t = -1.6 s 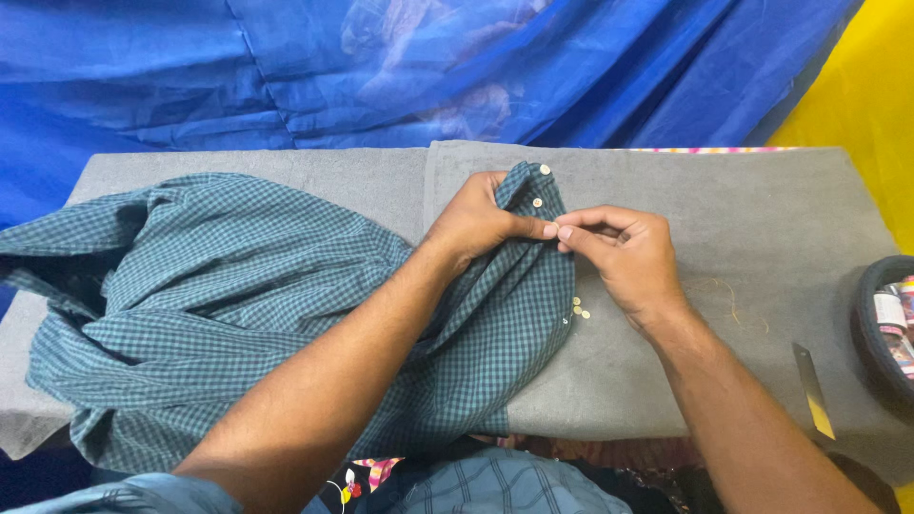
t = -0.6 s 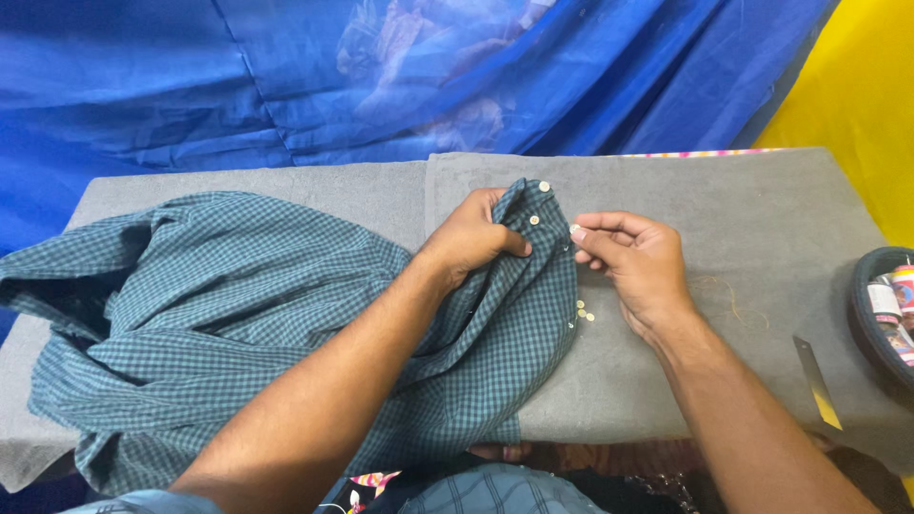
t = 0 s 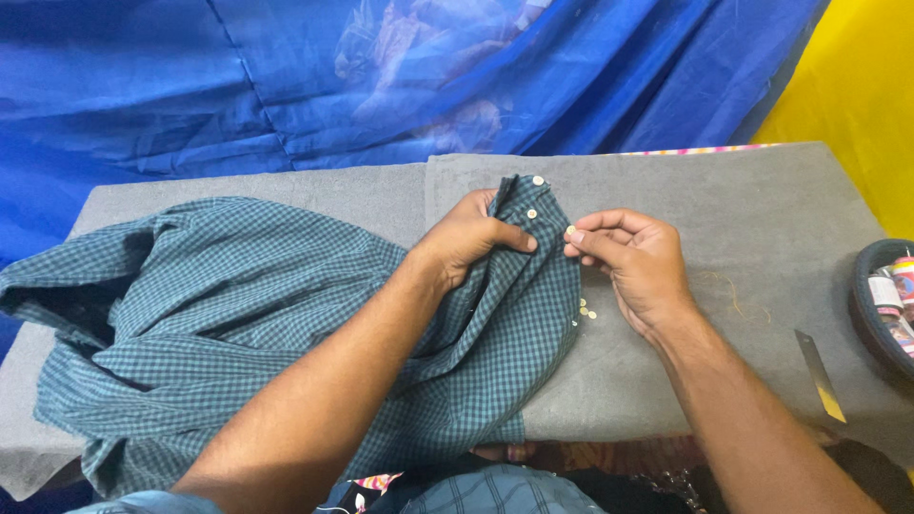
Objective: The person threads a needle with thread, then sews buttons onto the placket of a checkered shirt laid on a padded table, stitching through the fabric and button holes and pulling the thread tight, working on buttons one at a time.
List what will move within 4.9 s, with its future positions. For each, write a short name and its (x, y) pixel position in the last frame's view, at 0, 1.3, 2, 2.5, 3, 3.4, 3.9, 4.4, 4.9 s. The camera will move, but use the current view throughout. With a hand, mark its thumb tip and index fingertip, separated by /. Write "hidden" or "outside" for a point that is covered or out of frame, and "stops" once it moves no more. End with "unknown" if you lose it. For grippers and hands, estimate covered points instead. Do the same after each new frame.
teal checkered shirt: (307, 326) (306, 322) (299, 315) (292, 307) (305, 307) (308, 303) (303, 307) (300, 322) (293, 321)
small cream button: (570, 230) (562, 248) hidden hidden hidden hidden hidden hidden hidden
sewing needle with yellow thread: hidden hidden hidden hidden (545, 254) hidden hidden hidden (559, 226)
left hand: (531, 245)/(539, 216) (516, 223)/(503, 177) (546, 269)/(549, 244) (550, 288)/(541, 277) (556, 272)/(549, 262) (550, 281)/(541, 274) (547, 287)/(535, 277) (537, 249)/(535, 238) (535, 224)/(535, 200)
right hand: (578, 234)/(577, 224) (565, 250)/(564, 249) (559, 264)/(555, 262) (558, 281)/(553, 274) (593, 273)/(587, 265) (671, 285)/(670, 269) (671, 270)/(665, 258) (653, 231)/(655, 229) (575, 216)/(572, 212)

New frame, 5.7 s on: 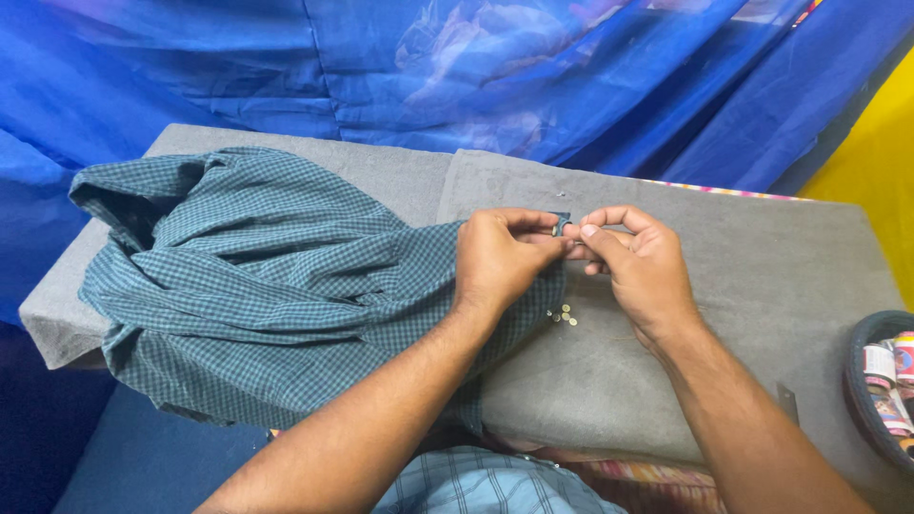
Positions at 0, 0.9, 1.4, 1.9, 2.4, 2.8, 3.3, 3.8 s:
sewing needle with yellow thread: (576, 224) (563, 245) (563, 247) (563, 250) hidden hidden hidden hidden
left hand: (562, 234)/(551, 218) (548, 226)/(555, 217) (554, 237)/(561, 228) (556, 241)/(561, 231) (560, 249)/(564, 242) (564, 247)/(568, 238) (559, 248)/(563, 236) (546, 223)/(557, 208)
right hand: (585, 225)/(581, 224) (572, 245)/(569, 238) (572, 246)/(567, 244) (572, 248)/(569, 248) (575, 249)/(588, 231) (576, 245)/(591, 233) (574, 240)/(591, 232) (571, 233)/(586, 227)

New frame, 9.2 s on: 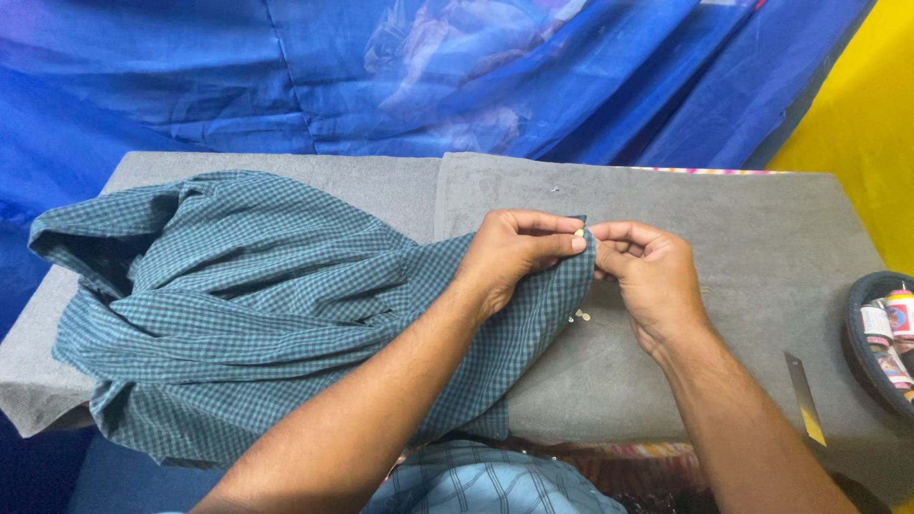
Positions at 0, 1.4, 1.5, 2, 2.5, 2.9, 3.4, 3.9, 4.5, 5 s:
small cream button: (578, 234) hidden hidden hidden hidden hidden hidden (606, 253) (601, 252) hidden
left hand: (578, 242)/(579, 230) (574, 231)/(582, 226) (576, 234)/(584, 232) (576, 239)/(570, 224) (583, 245)/(582, 237) (589, 255)/(591, 240) (590, 259)/(589, 251) (600, 261)/(608, 246) (590, 280)/(601, 253) (602, 263)/(597, 253)
right hand: (591, 246)/(587, 235) (591, 237)/(596, 215) (583, 242)/(588, 221) (588, 246)/(586, 224) (592, 247)/(584, 241) (595, 250)/(589, 243) (607, 247)/(604, 238) (618, 243)/(611, 235) stops

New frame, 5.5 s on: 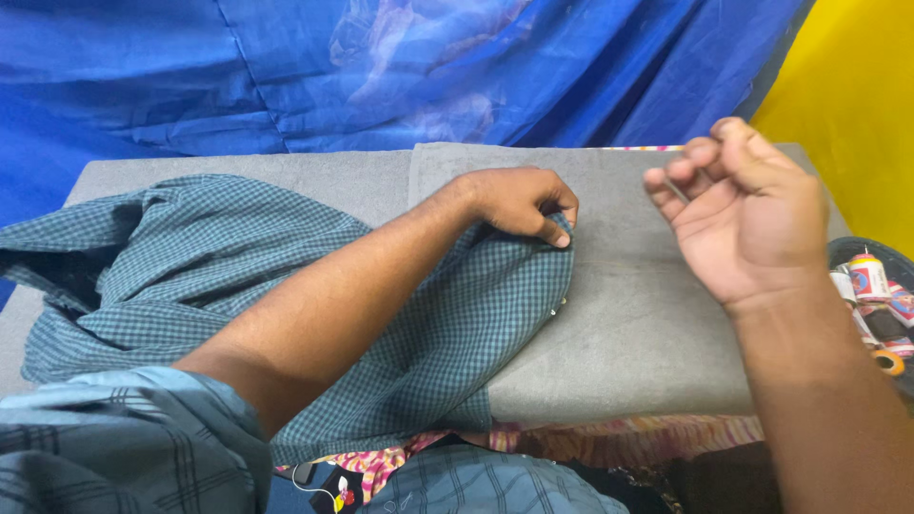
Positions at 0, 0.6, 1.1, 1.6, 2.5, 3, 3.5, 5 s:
sewing needle with yellow thread: (713, 137) (571, 245) (741, 152) (884, 128) (592, 224) (623, 203) (664, 177) (678, 178)
right hand: (731, 130)/(724, 139) (577, 252)/(579, 248) (770, 143)/(775, 187) outside (598, 216)/(590, 223) (636, 199)/(638, 212) (682, 175)/(680, 188) (696, 177)/(695, 192)

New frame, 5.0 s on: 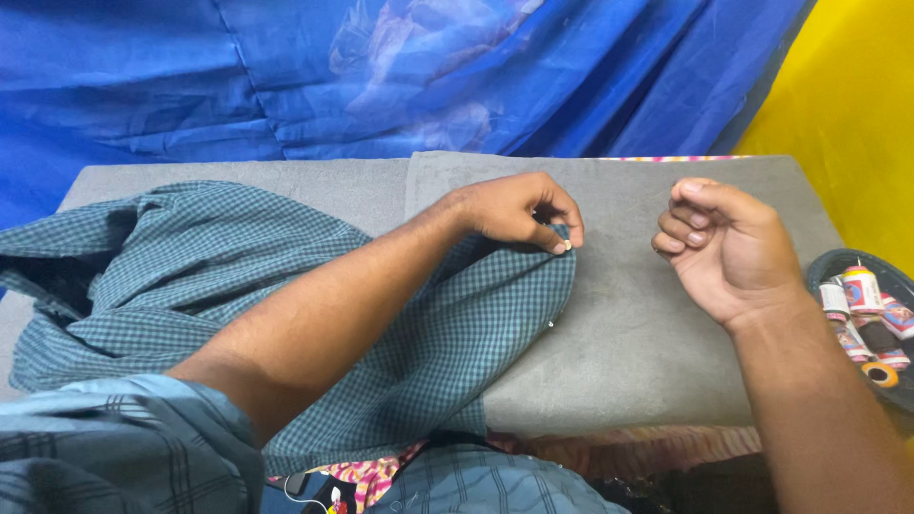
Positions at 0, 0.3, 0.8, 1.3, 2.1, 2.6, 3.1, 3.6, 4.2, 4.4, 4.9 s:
small cream button: (567, 244) (551, 235) (550, 236) (553, 239) (557, 245) (560, 249) (555, 246) (558, 250) (568, 242) stops
sewing needle with yellow thread: (676, 186) (641, 258) (590, 235) (568, 244) (566, 249) (564, 252) (561, 251) (562, 252) (571, 248) hidden hidden
left hand: (562, 255)/(575, 246) (549, 245)/(560, 235) (544, 246)/(557, 234) (547, 249)/(560, 236) (548, 255)/(562, 241) (546, 264)/(560, 239) (543, 258)/(563, 225) (546, 260)/(567, 226) (555, 254)/(577, 213) (557, 257)/(574, 218) (563, 254)/(565, 222)
right hand: (694, 184)/(693, 200) (651, 250)/(644, 257) (599, 230)/(591, 219) (575, 249)/(575, 234) (573, 254)/(576, 246) (567, 256)/(570, 244) (564, 255)/(570, 252) (567, 252)/(571, 253) (577, 251)/(577, 254) (578, 247)/(578, 252) (574, 247)/(573, 237)

